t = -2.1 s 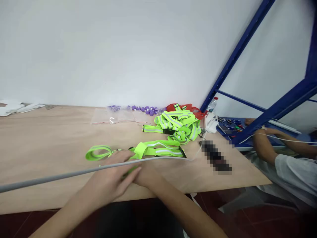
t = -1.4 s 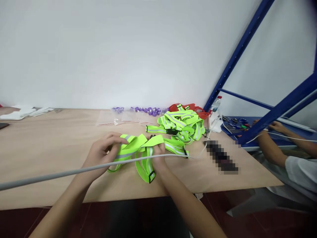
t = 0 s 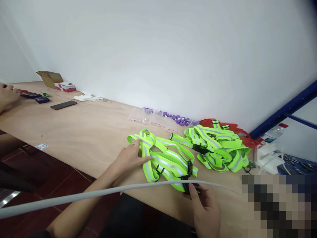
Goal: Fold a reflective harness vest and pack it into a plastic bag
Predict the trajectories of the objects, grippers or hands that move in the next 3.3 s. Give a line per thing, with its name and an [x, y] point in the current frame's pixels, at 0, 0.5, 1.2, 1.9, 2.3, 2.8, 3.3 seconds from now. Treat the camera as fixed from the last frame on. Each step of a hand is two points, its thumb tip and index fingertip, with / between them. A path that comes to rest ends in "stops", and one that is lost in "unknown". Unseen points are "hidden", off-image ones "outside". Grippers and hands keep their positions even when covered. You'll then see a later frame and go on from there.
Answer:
neon green reflective harness vest: [161, 155] [164, 158] [164, 159] [150, 155] [156, 150] [151, 143] [151, 147]
left hand: [149, 155]/[142, 141] [156, 160]/[154, 141] [158, 154]/[160, 148] [115, 110]/[117, 101] [136, 95]/[136, 86] [144, 142]/[145, 132] [138, 195]/[150, 179]
right hand: [190, 183]/[189, 184] [183, 181]/[184, 180] [172, 161]/[171, 157] [183, 200]/[179, 195] [176, 205]/[175, 206] [185, 175]/[188, 164] [179, 166]/[177, 157]

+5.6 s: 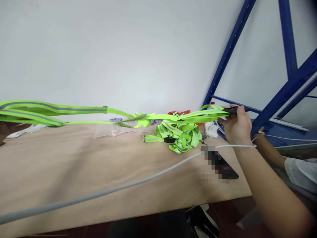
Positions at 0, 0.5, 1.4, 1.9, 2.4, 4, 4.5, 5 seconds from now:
neon green reflective harness vest: [139, 120] [130, 169] [140, 172] [143, 159] [136, 162] [136, 162] [136, 162] [138, 157]
right hand: [236, 107]/[227, 107] [210, 171]/[206, 161] [207, 179]/[198, 168] [206, 186]/[192, 180] [199, 189]/[192, 179] [195, 191]/[190, 178] [195, 191]/[191, 179] [197, 195]/[191, 180]

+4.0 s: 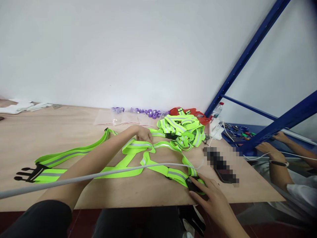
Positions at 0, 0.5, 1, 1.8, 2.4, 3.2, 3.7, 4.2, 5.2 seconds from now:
neon green reflective harness vest: [135, 153] [134, 154] [137, 149] [135, 148] [133, 146] [132, 153] [133, 149] [132, 151] [139, 143]
left hand: [150, 148]/[150, 145] [150, 141]/[151, 138] [150, 132]/[153, 126] [131, 144]/[132, 139] [134, 139]/[134, 141] [131, 146]/[134, 146] [112, 128]/[112, 122] [112, 130]/[109, 132] [107, 123]/[105, 126]
right hand: [191, 189]/[188, 176] [191, 190]/[188, 177] [193, 193]/[188, 178] [158, 156]/[152, 150] [141, 142]/[138, 131] [141, 148]/[140, 148] [151, 135]/[149, 135] unknown

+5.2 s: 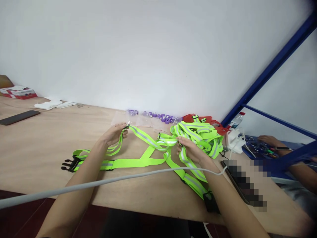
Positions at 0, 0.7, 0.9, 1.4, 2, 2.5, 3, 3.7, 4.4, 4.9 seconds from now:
neon green reflective harness vest: [156, 148] [156, 145] [157, 144] [167, 145] [161, 118] [165, 154] [165, 117] [179, 147] [168, 153] [165, 146]
left hand: [128, 125]/[125, 128] [117, 124]/[116, 122] [116, 121]/[110, 122] [112, 123]/[112, 114] [111, 86]/[107, 75] [106, 88]/[106, 73] [106, 84]/[99, 78] [147, 125]/[142, 125] [151, 134]/[156, 129] [137, 128]/[145, 120]
right hand: [177, 140]/[178, 142] [185, 139]/[186, 137] [189, 137]/[191, 135] [211, 124]/[204, 125] [218, 106]/[208, 96] [247, 112]/[215, 108] [221, 115]/[217, 107] [230, 112]/[223, 118] [214, 117]/[211, 119] [202, 125]/[200, 129]

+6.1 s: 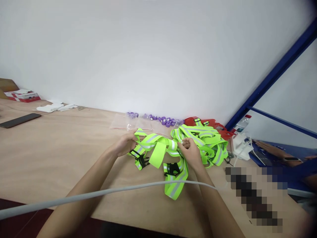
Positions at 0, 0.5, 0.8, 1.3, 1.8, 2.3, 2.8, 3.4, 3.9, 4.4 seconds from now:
neon green reflective harness vest: [161, 152] [156, 163] [156, 164] [166, 155] [159, 154] [155, 161] [155, 161] [159, 152] [157, 148] [152, 154]
left hand: [140, 141]/[144, 136] [147, 155]/[154, 149] [147, 155]/[154, 150] [140, 143]/[142, 137] [139, 132]/[139, 131] [147, 144]/[148, 146] [143, 139]/[147, 143] [127, 134]/[130, 130] [126, 127]/[134, 132] [135, 128]/[147, 142]
right hand: [179, 141]/[183, 142] [158, 161]/[152, 153] [160, 159]/[158, 156] [190, 138]/[189, 145] [179, 149]/[181, 138] [159, 154]/[153, 153] [157, 155]/[158, 160] [193, 142]/[193, 147] [197, 138]/[198, 141] [157, 159]/[157, 145]

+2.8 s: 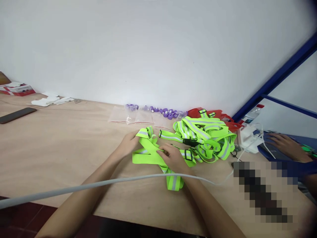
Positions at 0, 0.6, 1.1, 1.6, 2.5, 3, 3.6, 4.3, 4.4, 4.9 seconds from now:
neon green reflective harness vest: [156, 156] [160, 148] [158, 143] [152, 150] [159, 152] [163, 151] [157, 153] [160, 153] [160, 153] [150, 155]
left hand: [142, 133]/[147, 137] [125, 128]/[129, 123] [124, 121]/[133, 125] [133, 121]/[147, 136] [151, 139]/[149, 131] [129, 127]/[127, 123] [122, 123]/[127, 124] [160, 192]/[166, 177] [158, 189]/[163, 176] [139, 180]/[133, 177]
right hand: [158, 150]/[159, 155] [198, 136]/[197, 141] [202, 132]/[203, 135] [158, 155]/[158, 140] [169, 144]/[165, 139] [185, 139]/[180, 132] [176, 138]/[179, 133] [178, 139]/[175, 138] [177, 140]/[174, 139] [170, 152]/[168, 155]

